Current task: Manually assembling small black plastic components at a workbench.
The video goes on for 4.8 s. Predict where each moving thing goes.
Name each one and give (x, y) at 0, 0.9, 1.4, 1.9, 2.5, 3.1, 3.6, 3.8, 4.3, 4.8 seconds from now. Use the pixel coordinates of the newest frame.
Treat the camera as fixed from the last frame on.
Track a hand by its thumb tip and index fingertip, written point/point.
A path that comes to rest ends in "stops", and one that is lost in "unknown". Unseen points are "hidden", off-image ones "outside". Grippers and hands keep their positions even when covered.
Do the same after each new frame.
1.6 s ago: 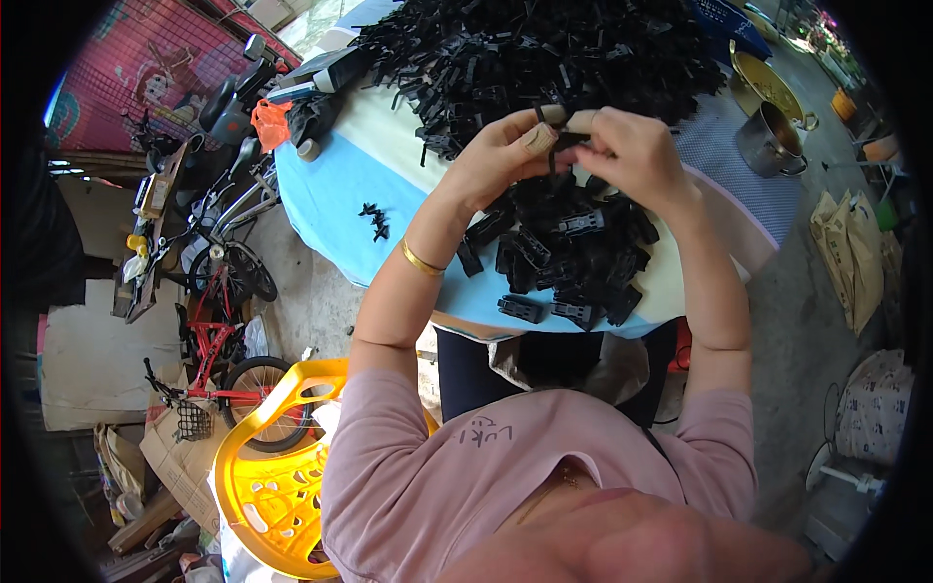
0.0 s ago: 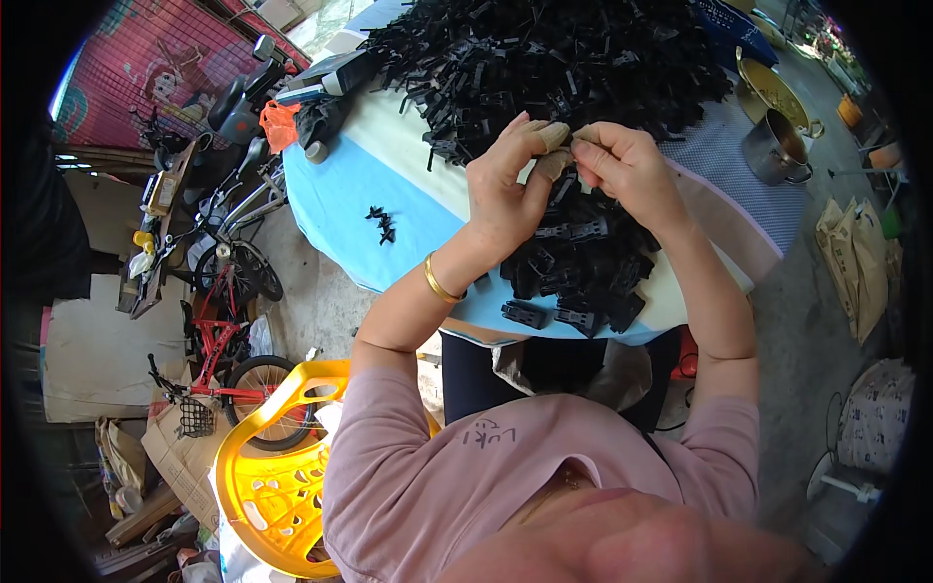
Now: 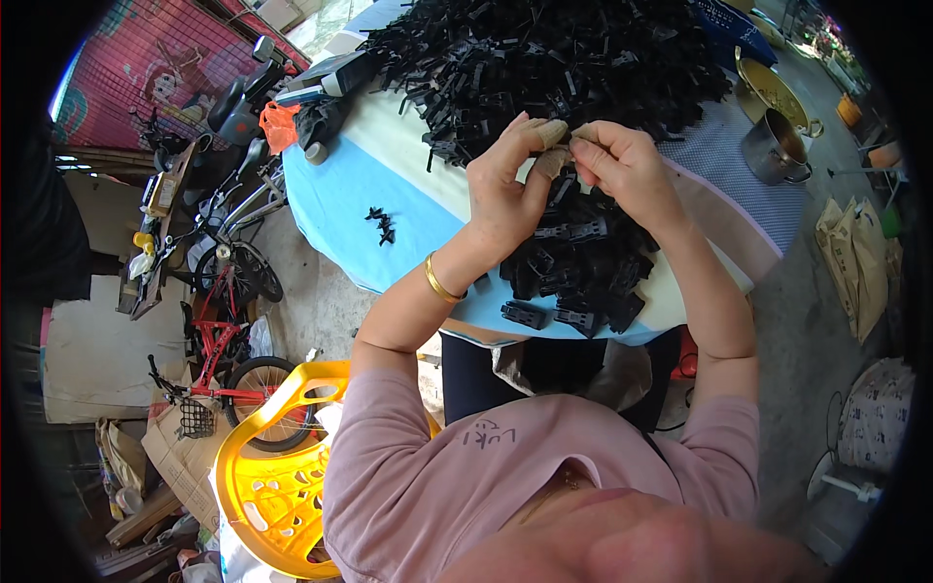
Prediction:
small metal trimming blade: hidden hidden (570, 139) (651, 106) (623, 115) (584, 153) (567, 133) (566, 136) (569, 132) (593, 140)
black plastic clip: hidden hidden hidden hidden (595, 125) (538, 126) (550, 125) (551, 133) (555, 121) (571, 141)
left hand: (551, 148)/(553, 129) (581, 167)/(575, 118) (565, 157)/(557, 126) (596, 219)/(604, 159) (557, 131)/(563, 118) (510, 156)/(543, 82) (549, 141)/(546, 107) (557, 148)/(555, 115) (553, 136)/(548, 102) (576, 167)/(582, 120)
right hand: (575, 146)/(569, 156) (584, 136)/(585, 138) (574, 142)/(563, 150) (637, 110)/(636, 100) (613, 124)/(614, 119) (567, 162)/(565, 149) (583, 132)/(571, 135) (580, 136)/(573, 140) (580, 135)/(575, 136) (578, 151)/(584, 135)

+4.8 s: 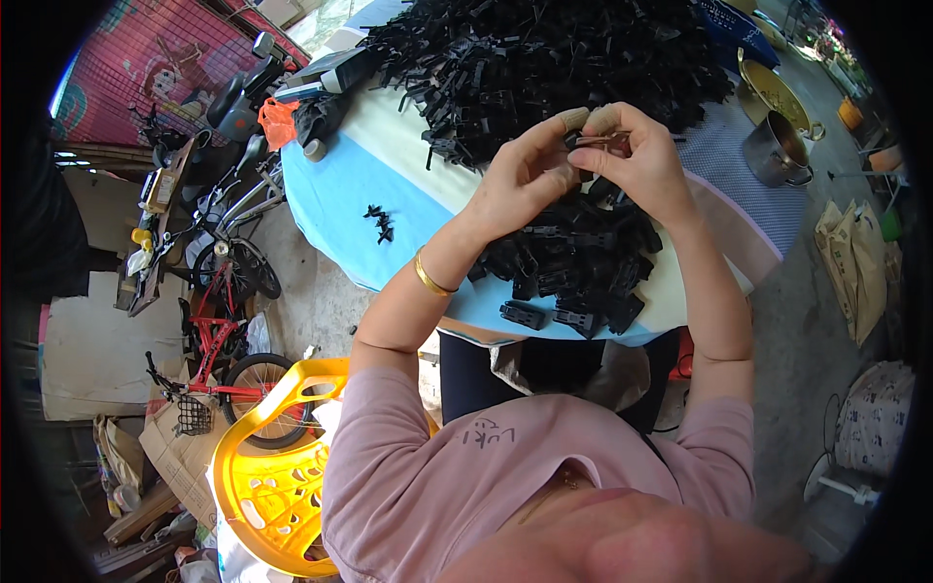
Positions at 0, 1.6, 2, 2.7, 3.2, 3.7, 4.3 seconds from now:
small metal trimming blade: (595, 140) (653, 139) (648, 111) (572, 137) (567, 136) (582, 141) (572, 164)
black plastic clip: hidden hidden (607, 123) (542, 125) (557, 129) (532, 107) (537, 125)
left hand: (577, 167)/(584, 120) (583, 171)/(589, 169) (572, 148)/(556, 103) (569, 151)/(552, 107) (562, 147)/(553, 117) (527, 119)/(529, 93) (515, 114)/(543, 96)
right hand: (580, 151)/(586, 135) (665, 145)/(657, 137) (638, 127)/(638, 115) (587, 133)/(578, 130) (576, 138)/(569, 144) (576, 146)/(574, 134) (568, 183)/(579, 160)

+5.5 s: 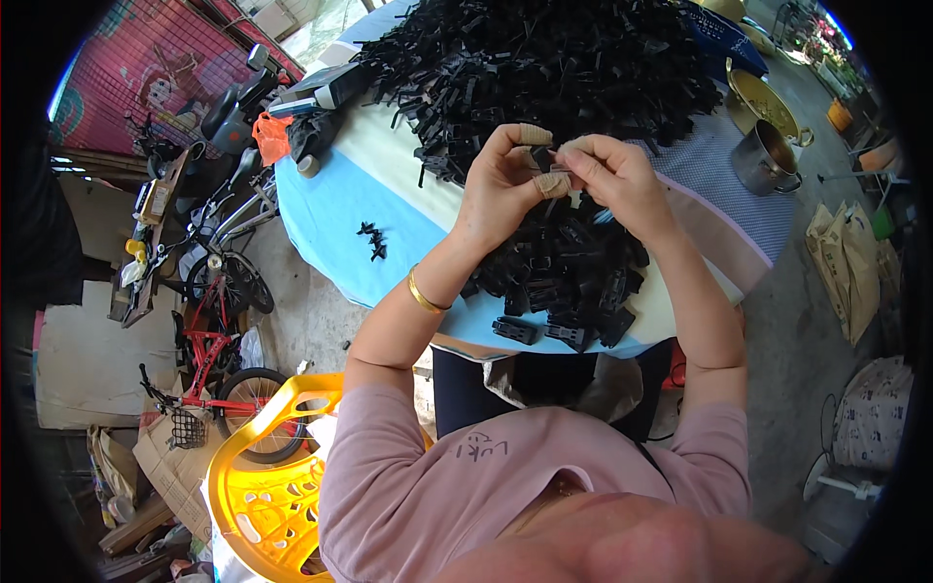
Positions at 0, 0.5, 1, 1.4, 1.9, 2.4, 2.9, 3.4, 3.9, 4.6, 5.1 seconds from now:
small metal trimming blade: (555, 154) (617, 140) (658, 132) (625, 139) (568, 153) (569, 155) (570, 140) (554, 151) (555, 150) (579, 153) (561, 150)
black plastic clip: hidden hidden hidden hidden (528, 134) (531, 137) (542, 142) (547, 142) (548, 144) (555, 153) (537, 150)
left hand: (564, 179)/(551, 140) (556, 173)/(546, 151) (585, 222)/(586, 172) (556, 174)/(552, 137) (559, 167)/(494, 85) (562, 170)/(499, 84) (552, 164)/(531, 103) (552, 162)/(544, 132) (544, 157)/(538, 126) (566, 185)/(563, 128) (554, 168)/(547, 135)
right hand: (573, 150)/(563, 157) (561, 161)/(551, 162) (650, 141)/(657, 134) (654, 139)/(659, 142) (569, 155)/(569, 162) (563, 163)/(565, 171) (579, 146)/(570, 147) (567, 154)/(558, 155) (564, 155)/(561, 158) (563, 160)/(565, 153) (567, 156)/(552, 157)

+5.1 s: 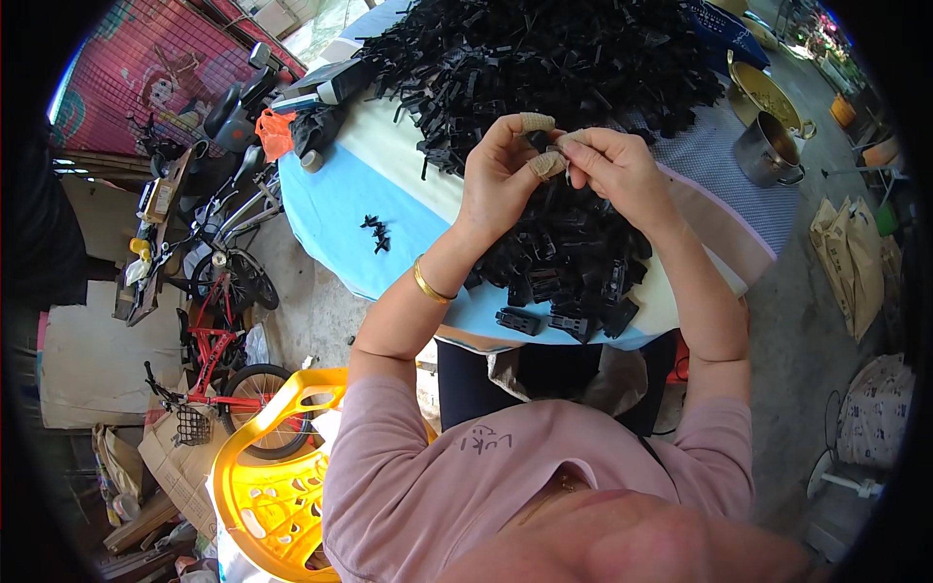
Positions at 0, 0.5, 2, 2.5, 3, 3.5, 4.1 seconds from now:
small metal trimming blade: (561, 141) (613, 123) (557, 148) (564, 150) (572, 152) (592, 157) hidden
black plastic clip: (538, 141) (555, 162) hidden hidden hidden hidden hidden
black plastic clip: hidden hidden (538, 143) (537, 154) (545, 161) (568, 178) (548, 147)
left hand: (555, 159)/(548, 126) (570, 184)/(565, 135) (558, 163)/(552, 128) (552, 158)/(550, 137) (566, 179)/(552, 112) (564, 197)/(561, 170) (559, 165)/(547, 135)
right hand: (568, 147)/(553, 148) (616, 131)/(610, 121) (575, 146)/(562, 142) (563, 151)/(553, 153) (565, 168)/(561, 142) (576, 171)/(566, 157) (569, 149)/(564, 155)

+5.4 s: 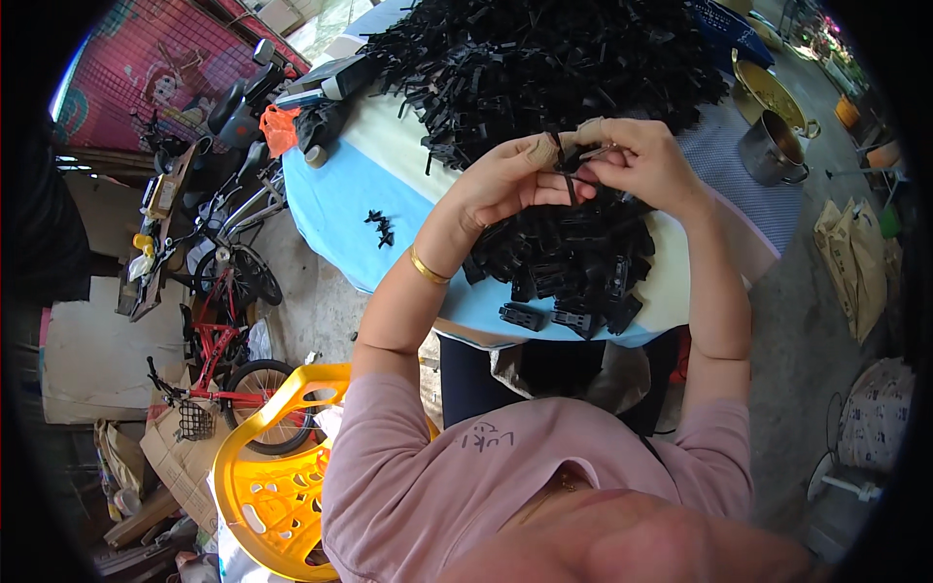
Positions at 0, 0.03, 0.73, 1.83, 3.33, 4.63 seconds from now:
small metal trimming blade: (595, 153) (593, 154) (565, 133) (595, 134) hidden hidden
black plastic clip: (564, 166) (562, 166) (552, 132) (563, 149) (571, 159) hidden
left hand: (550, 134)/(577, 141) (550, 137)/(581, 146) (559, 155)/(554, 111) (580, 183)/(559, 108) (581, 179)/(573, 144) (566, 163)/(583, 152)
right hand: (605, 162)/(586, 134) (598, 166)/(574, 138) (576, 137)/(565, 136) (583, 145)/(585, 131) (634, 105)/(636, 102) (585, 164)/(566, 136)

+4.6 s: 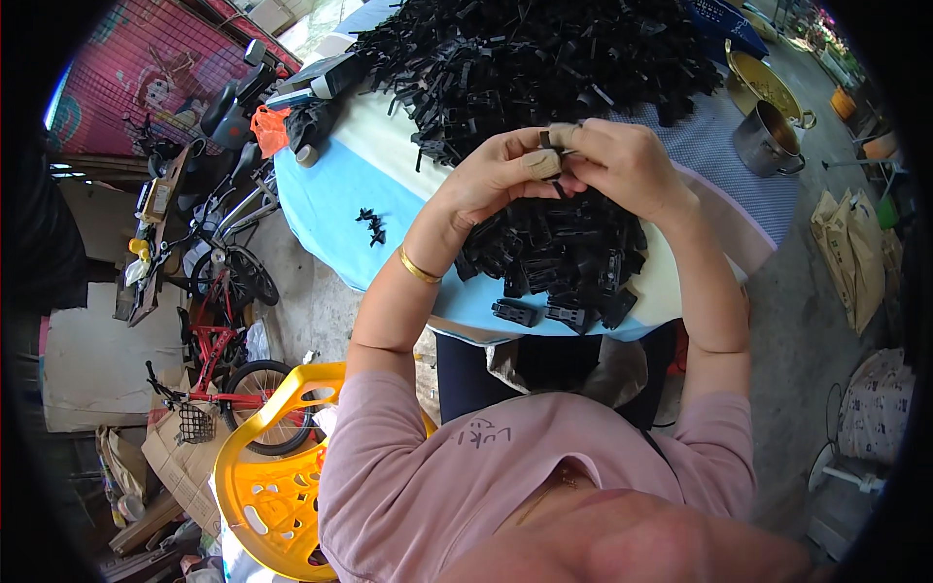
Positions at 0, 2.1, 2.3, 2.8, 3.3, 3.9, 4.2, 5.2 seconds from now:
small metal trimming blade: hidden hidden (574, 122) (640, 99) (680, 88) (684, 110) (593, 135) hidden
black plastic clip: (554, 162) (567, 183) (550, 138) (546, 136) hidden hidden hidden hidden
black plastic clip: hidden hidden hidden hidden hidden hidden (562, 114) (535, 127)
left hand: (555, 158)/(572, 146) (553, 186)/(572, 176) (554, 157)/(540, 152) (551, 154)/(543, 127) (583, 201)/(582, 162) (567, 165)/(572, 139) (559, 153)/(543, 97) (549, 146)/(538, 108)
right hand: (574, 158)/(555, 130) (582, 182)/(567, 162) (576, 136)/(568, 122) (564, 140)/(560, 148) (669, 89)/(672, 76) (680, 116)/(690, 107) (574, 145)/(588, 137) (560, 134)/(550, 140)

